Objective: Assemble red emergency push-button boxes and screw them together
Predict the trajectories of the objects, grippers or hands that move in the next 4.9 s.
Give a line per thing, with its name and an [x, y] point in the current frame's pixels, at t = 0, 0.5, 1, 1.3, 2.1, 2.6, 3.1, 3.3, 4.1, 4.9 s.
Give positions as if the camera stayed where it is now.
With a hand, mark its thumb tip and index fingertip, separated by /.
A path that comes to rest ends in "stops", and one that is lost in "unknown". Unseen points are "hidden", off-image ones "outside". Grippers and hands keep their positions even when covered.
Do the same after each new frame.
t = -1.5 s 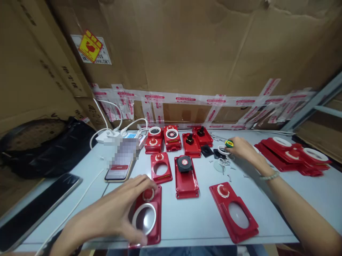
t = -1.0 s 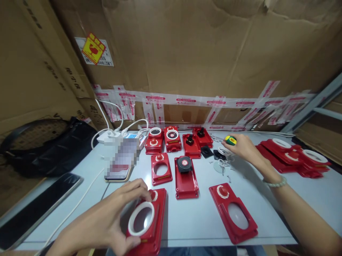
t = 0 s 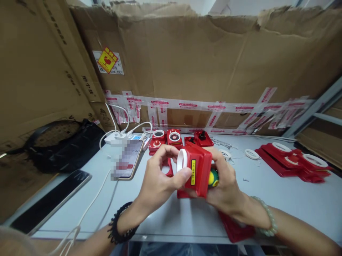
red box cover with white ring and button: [194, 169] [195, 154] [192, 167] [181, 170] [186, 172] stops
green and yellow screwdriver: [213, 178] [221, 153] [217, 155] [212, 150] [209, 167] [210, 165] [224, 168] stops
left hand: [189, 167]/[180, 156] [192, 167]/[186, 134] [186, 166]/[190, 143] [175, 167]/[185, 151] [182, 172]/[188, 154] [184, 173]/[187, 154] [184, 174]/[188, 156] [184, 173]/[187, 156] [184, 174]/[189, 156] [185, 174]/[190, 154]
right hand: [184, 186]/[198, 155] [201, 152]/[204, 151] [199, 148]/[200, 153] [203, 151]/[209, 149] [207, 170]/[206, 167] [206, 165]/[203, 160] [199, 159]/[191, 151] [193, 164]/[185, 163] [189, 176]/[184, 165] [188, 181]/[184, 165]

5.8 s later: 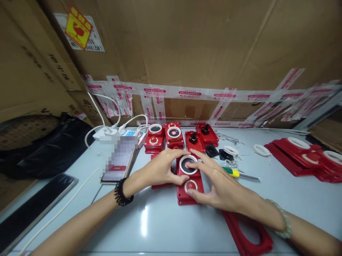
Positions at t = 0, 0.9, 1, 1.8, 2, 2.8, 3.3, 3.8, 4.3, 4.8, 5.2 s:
red box cover with white ring and button: [190, 177] [190, 179] [190, 179] [190, 179] [190, 179] [189, 178] [190, 184] [188, 191] stops
red box base with black buzzer: [190, 191] [190, 191] [190, 191] [191, 193] [191, 193] [190, 192] [190, 198] [188, 204] [187, 198] stops
red box cover with open hole: [161, 184] [161, 184] [161, 184] [161, 184] [161, 184] [161, 184] [161, 184] [161, 184] [161, 184] [161, 184] [160, 166]
left hand: [187, 178]/[193, 155] [189, 183]/[192, 155] [189, 183]/[192, 155] [190, 206]/[194, 157] [189, 206]/[194, 158] [186, 204]/[187, 154] [182, 214]/[188, 163] [196, 242]/[187, 172] [174, 212]/[189, 170] [175, 219]/[186, 171] [160, 189]/[173, 170]
right hand: [189, 192]/[186, 168] [190, 195]/[189, 156] [190, 196]/[189, 157] [192, 200]/[187, 158] [191, 200]/[186, 158] [190, 195]/[185, 161] [190, 203]/[187, 168] [184, 206]/[193, 181] [188, 202]/[196, 180] [201, 211]/[189, 176] [200, 209]/[190, 176]

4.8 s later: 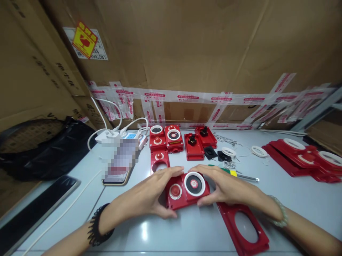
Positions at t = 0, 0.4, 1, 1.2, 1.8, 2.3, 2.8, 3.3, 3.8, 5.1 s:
red box cover with white ring and button: [186, 189] [186, 189] [186, 188] [185, 188] [183, 174] stops
green and yellow screwdriver: [232, 173] [232, 173] [232, 173] [232, 173] [232, 173] [232, 173] [232, 173] [226, 170] [275, 148] [223, 163]
red box base with black buzzer: [187, 199] [187, 200] [187, 199] [186, 199] [185, 184] stops
red box cover with open hole: [160, 163] [160, 167] [139, 176] stops
left hand: [174, 218]/[184, 171] [159, 189]/[173, 171] [173, 203]/[174, 167] [183, 209]/[185, 174] [189, 194]/[186, 165] stops
right hand: [199, 210]/[188, 176] [198, 208]/[189, 177] [198, 207]/[189, 176] [197, 207]/[189, 174] [190, 193]/[186, 167] [201, 190]/[195, 161] [225, 163]/[221, 153] [219, 172]/[218, 167] [273, 143]/[276, 140] [218, 156]/[222, 156]

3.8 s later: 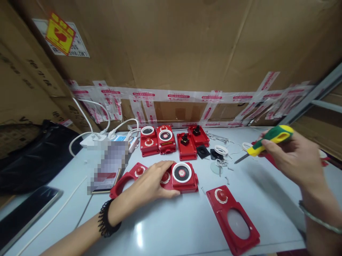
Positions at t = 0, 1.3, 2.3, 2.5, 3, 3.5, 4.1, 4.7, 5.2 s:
green and yellow screwdriver: [263, 144] [214, 162] [223, 162] [229, 153] [211, 137] [218, 150] [216, 156] [214, 159] [212, 162]
small silver screw: [203, 190] [203, 190] [206, 192] [204, 179] [193, 161] [197, 179] [196, 181] stops
right hand: [261, 139]/[263, 136] [210, 154]/[214, 154] [220, 154]/[223, 153] [226, 145]/[228, 144] [207, 130]/[212, 128] [215, 145]/[218, 143] [213, 152]/[215, 148] [210, 158]/[212, 155] [208, 165]/[213, 161]

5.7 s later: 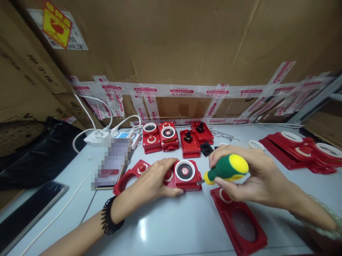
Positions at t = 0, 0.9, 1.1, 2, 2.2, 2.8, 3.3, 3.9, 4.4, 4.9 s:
green and yellow screwdriver: [221, 171] [213, 163] [210, 162] [211, 163] [216, 166] [214, 164] [213, 163] [214, 165] [212, 165] [208, 161]
left hand: [182, 193]/[181, 165] [183, 192]/[182, 165] [183, 192]/[182, 167] [182, 192]/[182, 169] [182, 192]/[182, 168] [181, 190]/[180, 174] [182, 190]/[178, 174] [181, 190]/[180, 173] stops
right hand: [213, 176]/[214, 168] [199, 168]/[202, 147] [211, 166]/[200, 147] [204, 155]/[205, 158] [203, 153]/[213, 166] [194, 166]/[210, 164] [195, 172]/[206, 163] [194, 169]/[210, 164] [211, 168]/[203, 164] [199, 156]/[202, 153]

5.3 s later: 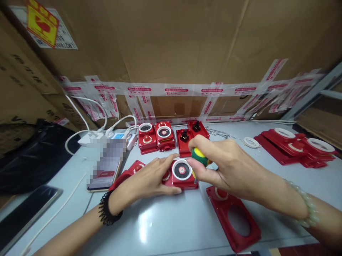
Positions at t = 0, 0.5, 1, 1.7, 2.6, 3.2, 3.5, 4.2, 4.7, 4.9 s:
green and yellow screwdriver: [200, 159] [199, 162] [203, 161] [199, 167] [203, 160] [200, 165] [203, 164] [204, 174] [203, 165] [210, 165]
red box base with black buzzer: [177, 184] [185, 186] stops
right hand: [190, 158]/[196, 160] [189, 168]/[179, 157] [199, 171]/[190, 158] [196, 161]/[191, 156] [193, 160]/[199, 151] [196, 161]/[189, 151] [193, 171]/[194, 160] [202, 187]/[186, 173] [178, 171]/[208, 165] [189, 163]/[198, 159]

